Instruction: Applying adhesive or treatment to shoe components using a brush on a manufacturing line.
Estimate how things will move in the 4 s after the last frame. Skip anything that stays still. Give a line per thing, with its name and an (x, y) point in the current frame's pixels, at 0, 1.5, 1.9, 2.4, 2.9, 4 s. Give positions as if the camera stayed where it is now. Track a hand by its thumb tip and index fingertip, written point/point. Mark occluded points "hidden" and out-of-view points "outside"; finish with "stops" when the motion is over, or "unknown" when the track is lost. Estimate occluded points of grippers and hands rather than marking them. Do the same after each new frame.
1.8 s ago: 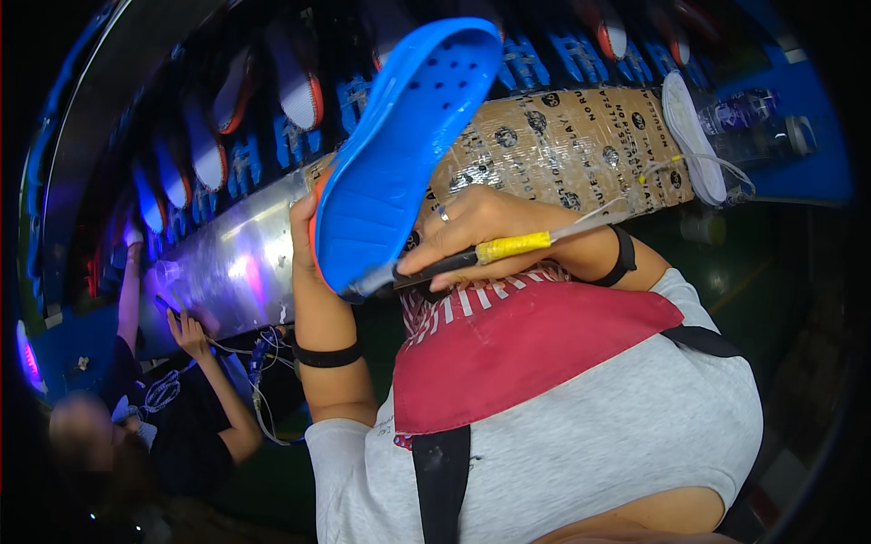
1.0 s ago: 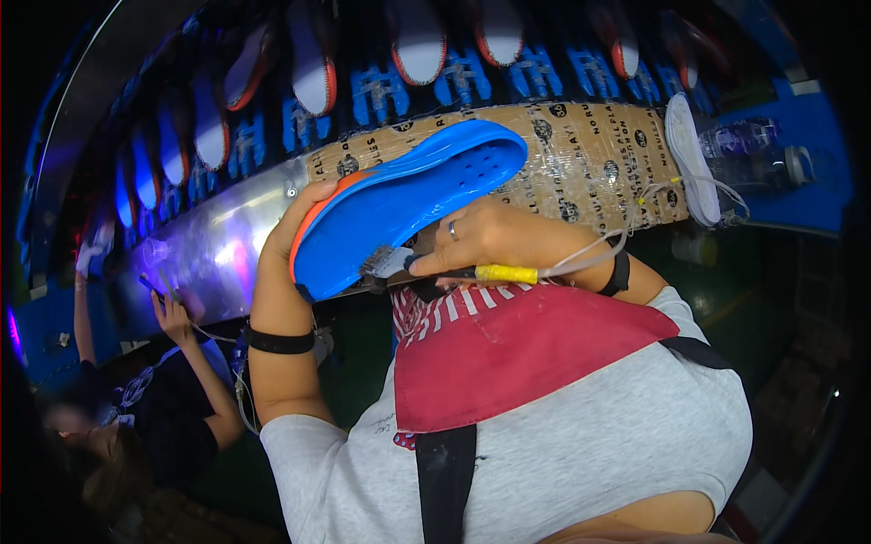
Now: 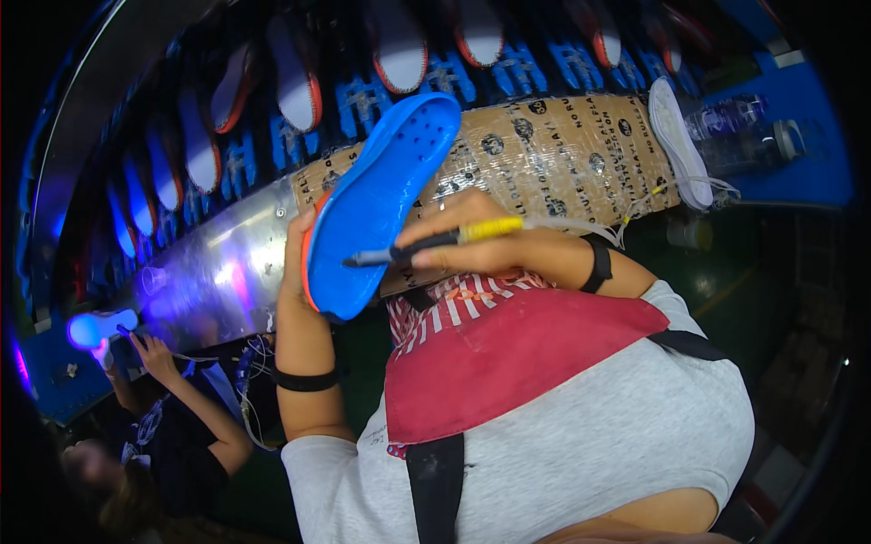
glue brush with black and yellow handle: (433, 242) (498, 152) (505, 160) (496, 162) (492, 158) (533, 141)
right hand: (425, 266)/(408, 244) (485, 165)/(476, 142) (491, 170)/(483, 150) (486, 171)/(479, 156) (485, 169)/(476, 154) (524, 140)/(513, 127)

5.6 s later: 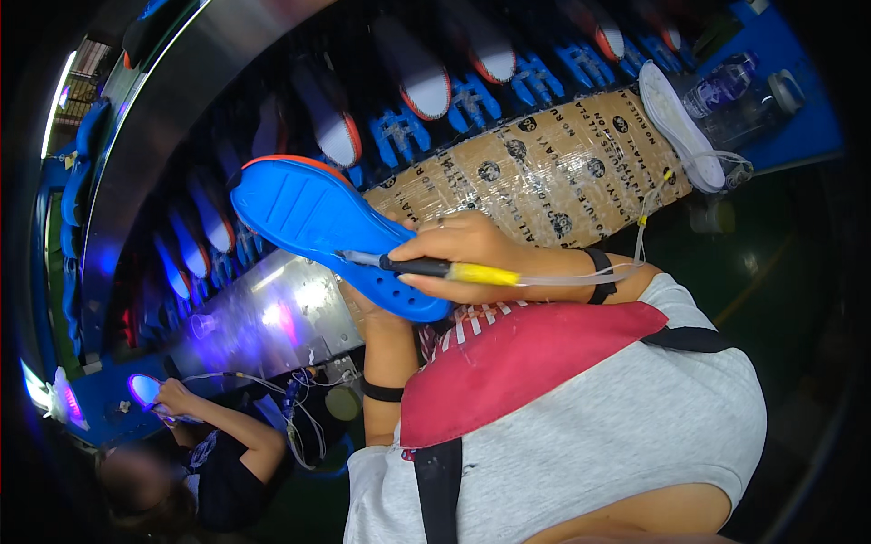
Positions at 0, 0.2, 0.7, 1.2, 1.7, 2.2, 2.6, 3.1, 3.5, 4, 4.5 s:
glue brush with black and yellow handle: (429, 268) (427, 307) (426, 288) (440, 316) (437, 310) (459, 299) (455, 248) (419, 241) (381, 294) (400, 307) (416, 283)
blue shoe sole with orange trim: (333, 234) (326, 238) (290, 239) (394, 223) (393, 256) (376, 262) (331, 275) (370, 258) (358, 227) (330, 224) (293, 232)
left hand: (336, 256)/(370, 214) (325, 260)/(348, 218) (298, 269)/(330, 218) (356, 233)/(383, 221) (373, 243)/(394, 247) (340, 251)/(366, 252) (299, 302)/(324, 262) (345, 300)/(389, 256) (345, 285)/(371, 234) (322, 288)/(362, 218) (291, 288)/(324, 217)
right hand: (412, 290)/(396, 273) (414, 323)/(395, 309) (419, 319)/(398, 307) (437, 330)/(415, 327) (443, 316)/(414, 322) (454, 309)/(433, 304) (449, 271)/(430, 249) (407, 262)/(392, 240) (384, 289)/(369, 276) (394, 317)/(373, 305) (407, 312)/(384, 295)

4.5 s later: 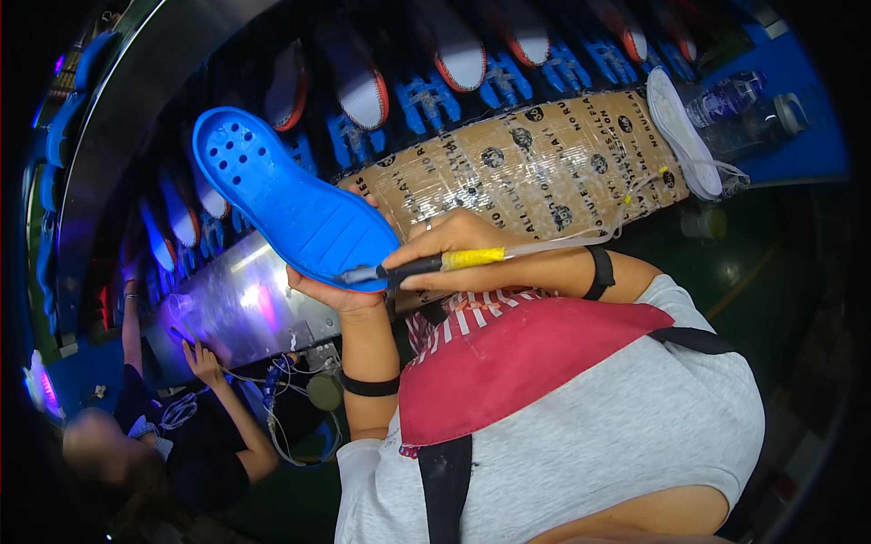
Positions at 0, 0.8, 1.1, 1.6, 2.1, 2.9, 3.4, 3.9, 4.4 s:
glue brush with black and yellow handle: (422, 265) (426, 288) (425, 284) (450, 305) (438, 294) (443, 224) (484, 174) (512, 172) (498, 177)
blue shoe sole with orange trim: (290, 204) (281, 174) (327, 171) (391, 201) (375, 223) (378, 228) (331, 241) outside outside
left hand: (283, 265)/(322, 191) (255, 269)/(310, 185) (264, 232)/(336, 182) (315, 210)/(362, 193) (301, 227)/(337, 215) (333, 244)/(380, 221) (274, 313)/(325, 238) unknown
right hand: (411, 295)/(387, 276) (421, 312)/(396, 295) (426, 310)/(397, 301) (444, 307)/(417, 310) (443, 295)/(417, 298) (433, 241)/(417, 222) (467, 188)/(457, 166) (497, 183)/(489, 162) (487, 190)/(478, 171)

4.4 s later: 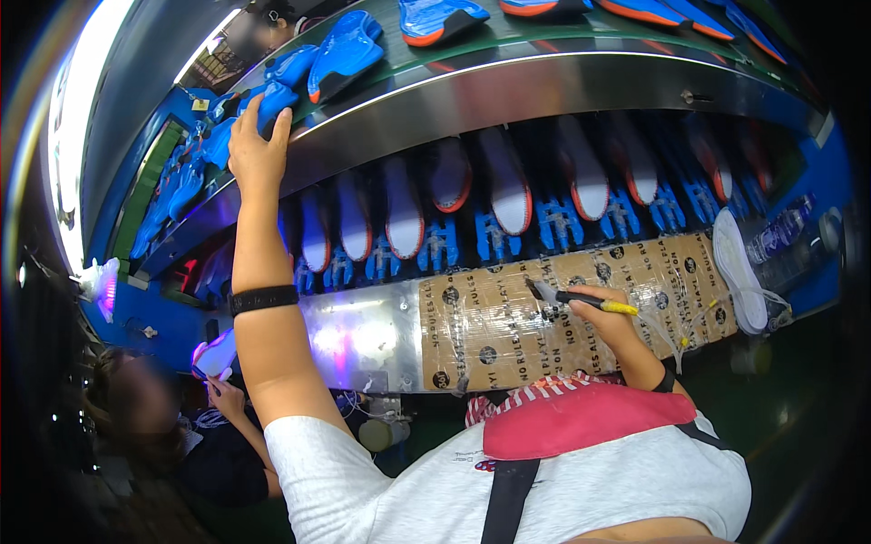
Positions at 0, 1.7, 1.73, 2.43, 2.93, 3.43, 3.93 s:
glue brush with black and yellow handle: (581, 298) (566, 295) (567, 295) (579, 308) (578, 313) (591, 315) (593, 308)
blue shoe sole with orange trim: (269, 109) (178, 155) (176, 153) hidden hidden hidden hidden
blue shoe sole with orange trim: hidden (236, 108) (236, 108) (293, 54) (329, 27) (315, 43) (306, 53)
left hand: (283, 110)/(256, 100) (181, 144)/(159, 147) (186, 135)/(162, 135) (268, 65)/(251, 58) (409, 40)/(351, 19) (343, 17)/(312, 24) (288, 76)/(289, 59)
right hand: (571, 306)/(567, 291) (556, 303)/(554, 290) (557, 303)/(555, 290) (568, 313)/(567, 298) (568, 318)/(565, 306) (582, 322)/(579, 309) (583, 315)/(580, 300)

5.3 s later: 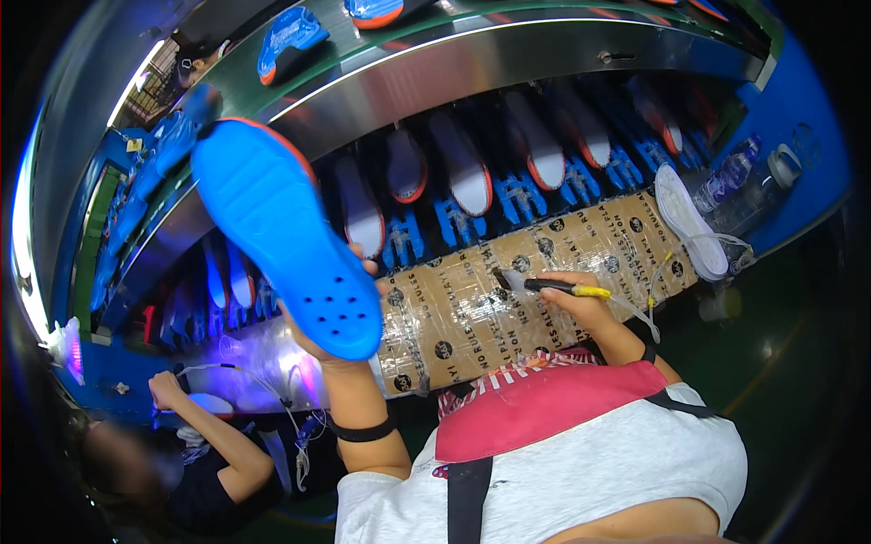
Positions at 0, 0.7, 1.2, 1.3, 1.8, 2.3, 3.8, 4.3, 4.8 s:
glue brush with black and yellow handle: (550, 284) (493, 272) (470, 321) (474, 343) (478, 341) (476, 355) (489, 350) (501, 311) (481, 304)
blue shoe sole with orange trim: (286, 238) (439, 290) (422, 282) (414, 283) (381, 284) (360, 259) (426, 316) (370, 317) (417, 312)
left hand: (275, 308)/(328, 239) (424, 318)/(467, 296) (414, 311)/(448, 295) (411, 310)/(450, 292) (376, 312)/(410, 273) (353, 305)/(405, 277) (396, 312)/(413, 317) (339, 332)/(373, 302) (381, 340)/(429, 311)
right hand: (544, 293)/(536, 278) (475, 282)/(472, 259) (458, 330)/(451, 310) (462, 354)/(452, 336) (464, 357)/(451, 337) (473, 378)/(454, 364) (487, 363)/(470, 355) (493, 327)/(479, 307) (466, 317)/(456, 299)

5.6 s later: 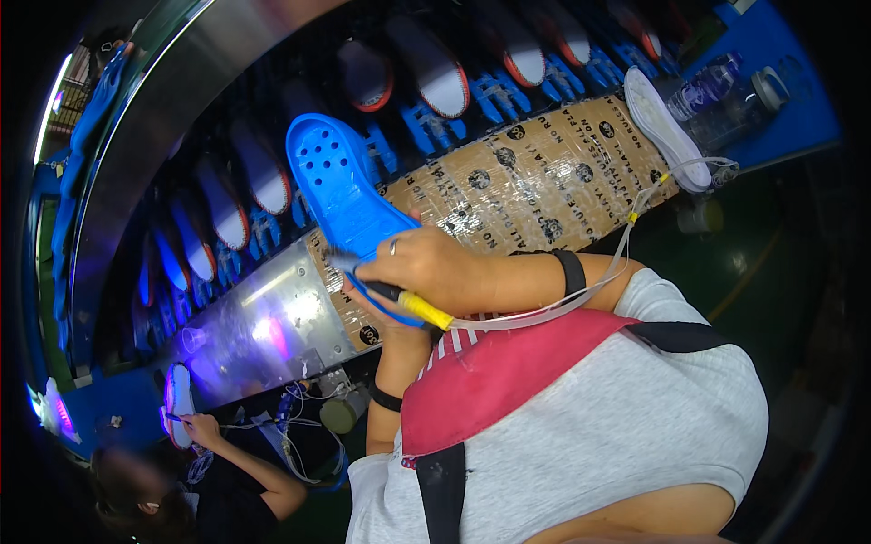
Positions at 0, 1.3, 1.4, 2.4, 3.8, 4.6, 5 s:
glue brush with black and yellow handle: (388, 288) (425, 288) (427, 295) (447, 318) (451, 206) (502, 197) (496, 207)
blue shoe sole with orange trim: (351, 215) (279, 228) (279, 227) (398, 228) (380, 260) (151, 8) (151, 8)
left hand: (338, 268)/(374, 216) (276, 306)/(305, 220) (276, 307)/(305, 221) (326, 237)/(366, 215) (330, 280)/(370, 247) (77, 127)/(91, 117) unknown
right hand: (378, 286)/(362, 272) (417, 317)/(393, 301) (419, 322)/(394, 308) (441, 331)/(419, 330) (433, 229)/(423, 210) (491, 212)/(480, 189) (487, 223)/(473, 200)

